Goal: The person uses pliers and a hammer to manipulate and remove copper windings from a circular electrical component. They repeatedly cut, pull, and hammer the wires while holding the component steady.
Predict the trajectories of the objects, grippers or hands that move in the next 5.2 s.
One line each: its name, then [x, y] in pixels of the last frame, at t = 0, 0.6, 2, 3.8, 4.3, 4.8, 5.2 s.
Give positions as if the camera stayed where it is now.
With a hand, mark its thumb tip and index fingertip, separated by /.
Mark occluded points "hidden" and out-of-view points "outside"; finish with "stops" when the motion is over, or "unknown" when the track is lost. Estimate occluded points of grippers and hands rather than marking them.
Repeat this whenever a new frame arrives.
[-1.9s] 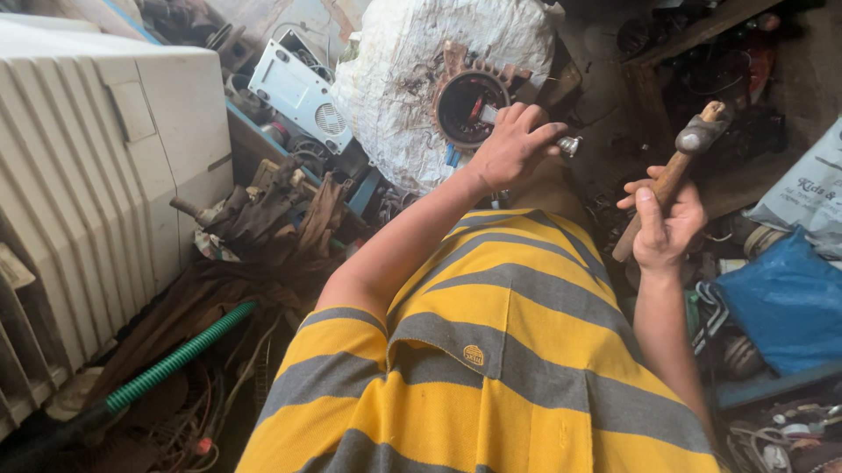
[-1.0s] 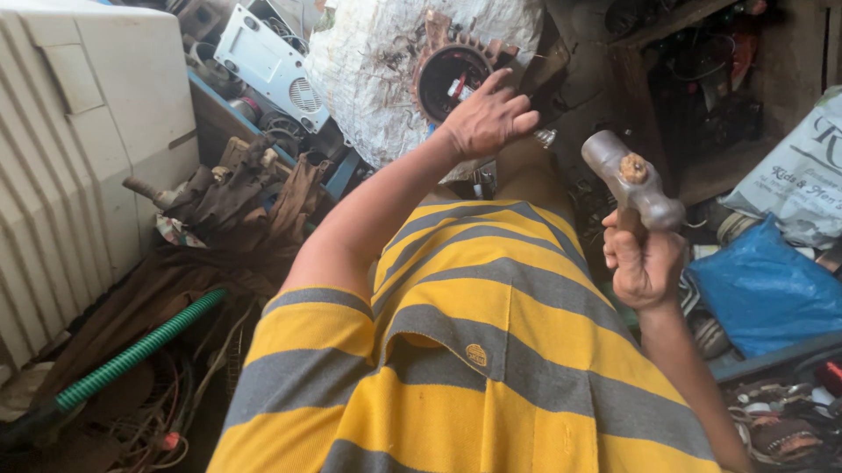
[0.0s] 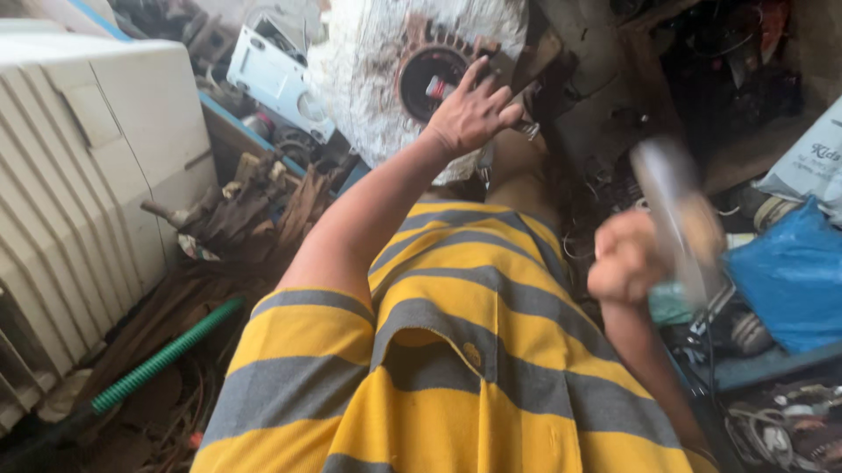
ball-peen hammer with wooden handle: [668, 234] [597, 184] [669, 190] [661, 163] [648, 159] [623, 136] [648, 120]
steel rebar chisel: [487, 110] [474, 116] [609, 168] [595, 152] [579, 148] [541, 145] [526, 158]
left hand: [504, 116]/[511, 109] [501, 148]/[507, 115] [453, 102]/[442, 86] unknown
right hand: [621, 238]/[606, 229] [587, 216]/[568, 229] [585, 198]/[615, 203] [582, 188]/[609, 189] [569, 192]/[598, 190] [545, 184]/[564, 165] [560, 168]/[597, 160]

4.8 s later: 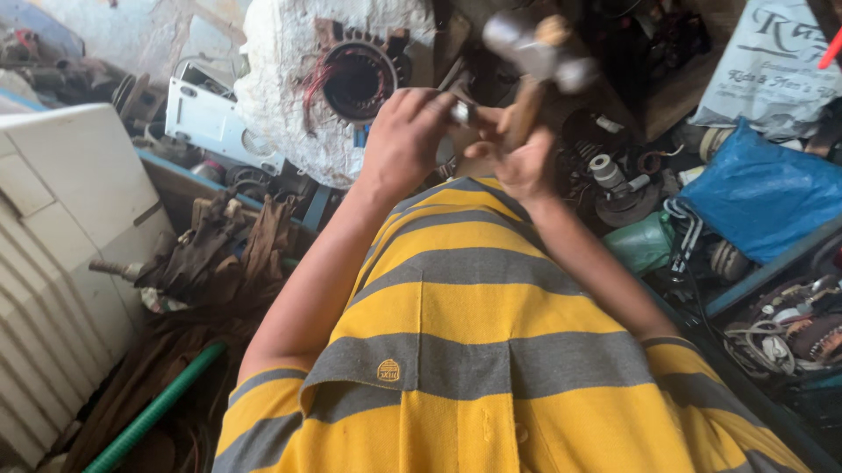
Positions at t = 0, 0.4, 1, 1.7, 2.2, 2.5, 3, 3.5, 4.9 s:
ball-peen hammer with wooden handle: [530, 87] [553, 71] [540, 50] [496, 61] [553, 113] [499, 117] [554, 130] [530, 153] hidden
steel rebar chisel: [460, 113] [456, 133] [439, 94] [434, 90] [430, 86] [423, 83] [422, 92] [418, 89] hidden
round motor stator housing: [358, 80] [358, 80] [360, 72] [357, 81] [357, 81] [357, 81] [357, 81] [357, 81] [350, 51]
left hand: [442, 132]/[452, 98] [431, 126]/[410, 93] [379, 81]/[300, 53] [428, 121]/[412, 69] [427, 94]/[437, 69] [430, 89]/[442, 64] [423, 95]/[435, 74] [427, 98]/[435, 77] [375, 39]/[357, 42]
right hand: [472, 149]/[487, 128] [489, 135]/[520, 120] [473, 101]/[506, 85] [445, 95]/[472, 84] [526, 134]/[533, 141] [509, 145]/[532, 142] [531, 152]/[533, 170] [515, 169]/[516, 186] unknown

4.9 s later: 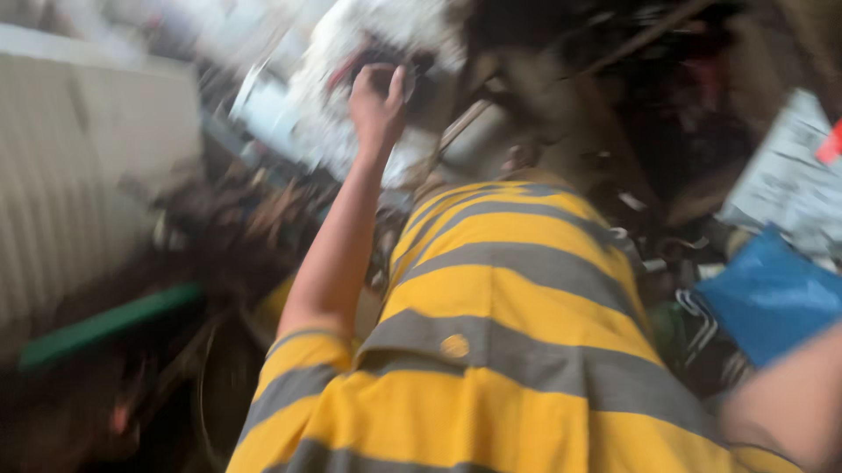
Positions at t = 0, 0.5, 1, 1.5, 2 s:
round motor stator housing: [389, 75] [385, 76] [399, 93] [416, 94] [413, 94]
left hand: [408, 67]/[396, 68] [387, 55]/[385, 71] [398, 118]/[400, 127] [402, 111]/[413, 127] [403, 115]/[413, 129]

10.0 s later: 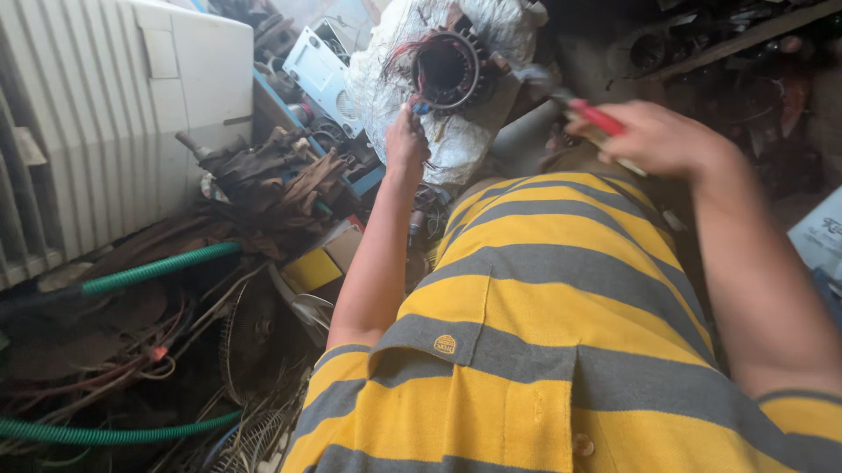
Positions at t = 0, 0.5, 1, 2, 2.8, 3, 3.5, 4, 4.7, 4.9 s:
bunch of copper wire: [413, 102] [437, 90] [474, 70] [435, 88] [510, 73] [510, 62] [457, 55] [434, 56] [437, 115] [437, 103]
left hand: [407, 104]/[420, 113] [365, 95]/[369, 132] [470, 87]/[464, 90] [455, 133]/[450, 99] [499, 87]/[520, 81] [475, 48]/[504, 96] [429, 62]/[462, 73] [410, 75]/[431, 95] [434, 125]/[448, 128] [418, 113]/[428, 110]

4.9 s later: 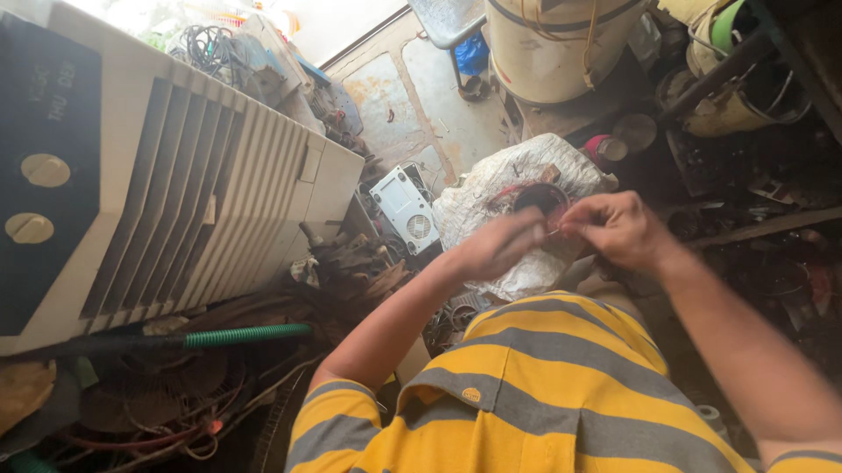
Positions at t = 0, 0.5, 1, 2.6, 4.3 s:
round motor stator housing: [539, 208] [539, 208] [539, 208] [539, 217] [518, 229]
bunch of copper wire: [555, 233] [578, 249] hidden hidden hidden
left hand: [540, 237]/[540, 238] [567, 271]/[569, 258] [622, 302]/[630, 242] [533, 217]/[542, 200] [522, 218]/[505, 223]
right hand: [564, 233]/[560, 226] [586, 244]/[587, 241] [623, 272]/[608, 278] outside [570, 236]/[579, 226]

